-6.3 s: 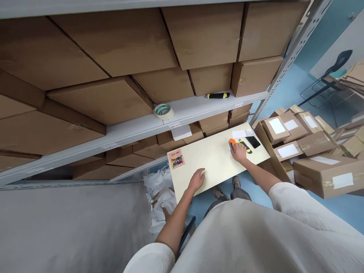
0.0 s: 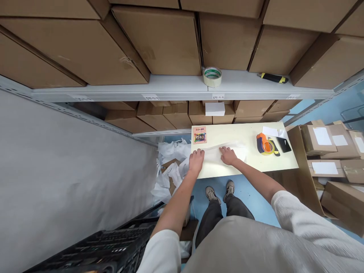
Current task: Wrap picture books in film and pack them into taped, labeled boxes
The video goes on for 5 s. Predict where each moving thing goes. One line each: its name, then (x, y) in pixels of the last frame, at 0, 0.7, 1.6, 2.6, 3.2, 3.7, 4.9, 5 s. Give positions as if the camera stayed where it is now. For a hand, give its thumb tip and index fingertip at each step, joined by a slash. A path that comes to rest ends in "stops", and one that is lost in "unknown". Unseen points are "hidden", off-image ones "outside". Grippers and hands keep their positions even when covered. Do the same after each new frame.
small pink picture book: (200, 135) (200, 135) (200, 135) (199, 135) (200, 132) (223, 145) (228, 148) (228, 148)
left hand: (200, 156)/(203, 153) (202, 166)/(202, 162) (202, 161)/(199, 151) (206, 164)/(203, 151) (206, 162)/(202, 150) (207, 158)/(204, 147) (225, 165)/(226, 154) (225, 165)/(226, 154)
right hand: (222, 156)/(219, 148) (215, 155)/(212, 147) (215, 160)/(215, 149) (204, 141)/(207, 141) (207, 137)/(210, 138) (229, 150)/(232, 152) (241, 154)/(242, 146) (237, 154)/(237, 146)

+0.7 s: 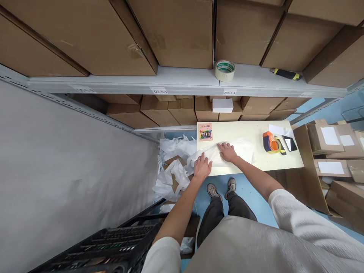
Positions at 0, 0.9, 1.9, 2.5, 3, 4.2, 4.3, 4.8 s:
small pink picture book: (205, 132) (205, 132) (205, 132) (207, 129) (231, 143) (234, 146) stops
translucent white wrapping film: (216, 155) (219, 153) (226, 151) (223, 151) (223, 150) (226, 148) (225, 147) (221, 147)
left hand: (209, 163)/(208, 159) (208, 158)/(205, 148) (212, 161)/(208, 148) (212, 160)/(208, 147) (213, 155)/(210, 144) (232, 163)/(232, 152) (231, 162)/(232, 152) (224, 156)/(227, 147)
right hand: (221, 152)/(218, 144) (222, 157)/(221, 146) (210, 138)/(213, 139) (214, 134)/(217, 135) (237, 148)/(240, 149) (248, 152)/(248, 144) (244, 152)/(244, 144) (234, 156)/(231, 152)

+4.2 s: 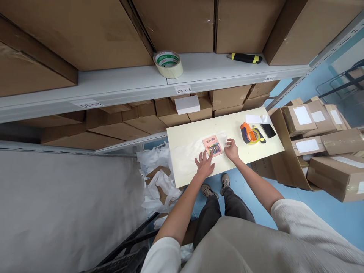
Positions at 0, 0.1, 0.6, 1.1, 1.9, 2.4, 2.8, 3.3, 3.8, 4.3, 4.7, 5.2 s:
small pink picture book: (212, 146) (212, 146) (212, 146) (212, 145) (206, 146) (201, 148) (200, 150) (211, 143) stops
black and yellow utility knife: (259, 135) (259, 135) (259, 135) (259, 135) (259, 135) (259, 135) (259, 135) (259, 135) (259, 135) (257, 133) (265, 125) (231, 135)
left hand: (213, 164)/(212, 152) (212, 164)/(212, 152) (202, 160)/(205, 148) (207, 162)/(212, 150) (206, 147)/(207, 149) (199, 151)/(199, 152) (196, 154)/(194, 152) (209, 153)/(208, 147) (219, 153)/(219, 146) (236, 155)/(237, 150) (232, 152)/(234, 148) (209, 157)/(210, 152)
right hand: (227, 149)/(227, 140) (223, 150)/(221, 142) (213, 157)/(209, 153) (221, 149)/(220, 145) (206, 152)/(208, 148) (209, 153)/(208, 151) (209, 154)/(207, 151) (220, 149)/(218, 146) (253, 137)/(251, 134) (259, 139)/(258, 135) (265, 131)/(265, 126) (232, 139)/(231, 138)

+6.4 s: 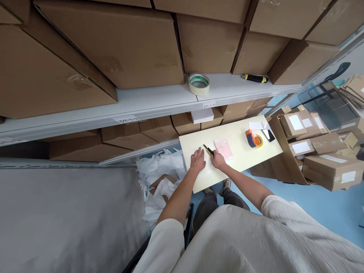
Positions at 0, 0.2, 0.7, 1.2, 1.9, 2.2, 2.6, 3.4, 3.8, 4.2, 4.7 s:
black and yellow utility knife: (209, 152) (208, 153) (211, 159) (214, 167) (219, 175) (221, 179) (228, 167) (247, 126) (253, 86) (249, 84) (255, 85)
left hand: (204, 161)/(204, 150) (204, 161)/(204, 150) (204, 161)/(204, 150) (204, 162)/(204, 157) (207, 170)/(206, 159) (207, 171)/(202, 161) (206, 171)/(202, 162) (204, 171)/(200, 162) (202, 171)/(200, 161) (202, 170)/(199, 160) (203, 164)/(198, 156)
right hand: (212, 155)/(212, 154) (211, 157)/(211, 155) (212, 163)/(213, 162) (216, 173)/(217, 171) (221, 181)/(221, 179) (224, 185)/(224, 183) (229, 171)/(229, 171) (250, 131)/(243, 130) (257, 92)/(253, 87) (255, 88)/(248, 85) (220, 152)/(215, 147)

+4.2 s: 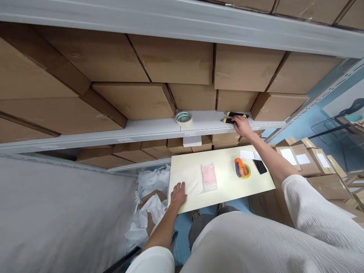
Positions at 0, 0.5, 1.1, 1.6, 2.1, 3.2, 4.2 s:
translucent white film offcut: (185, 184) (190, 180) (190, 181) (189, 185) (173, 190) (139, 208) (150, 220)
left hand: (184, 195)/(185, 183) (186, 188)/(184, 179) (188, 190)/(187, 177) (186, 190)/(182, 178) (159, 197)/(164, 187) (113, 229)/(118, 215) (177, 190)/(181, 183)
right hand: (235, 124)/(231, 121) (202, 179)/(199, 173) (200, 186)/(200, 176) (200, 186)/(200, 176) (191, 191)/(188, 180) (170, 197)/(167, 189) (202, 187)/(201, 178)

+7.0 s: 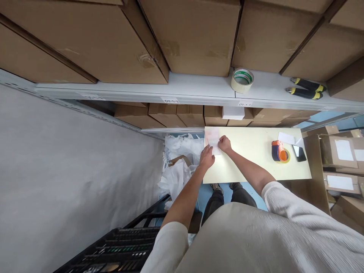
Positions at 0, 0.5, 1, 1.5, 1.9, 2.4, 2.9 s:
left hand: (212, 155)/(213, 147) (218, 159)/(220, 151) (234, 169)/(234, 160) (226, 208)/(221, 198) outside outside outside
right hand: (220, 143)/(220, 140) (235, 155)/(232, 152) (253, 165)/(250, 163) (238, 190)/(234, 189) (209, 261)/(206, 259) outside outside

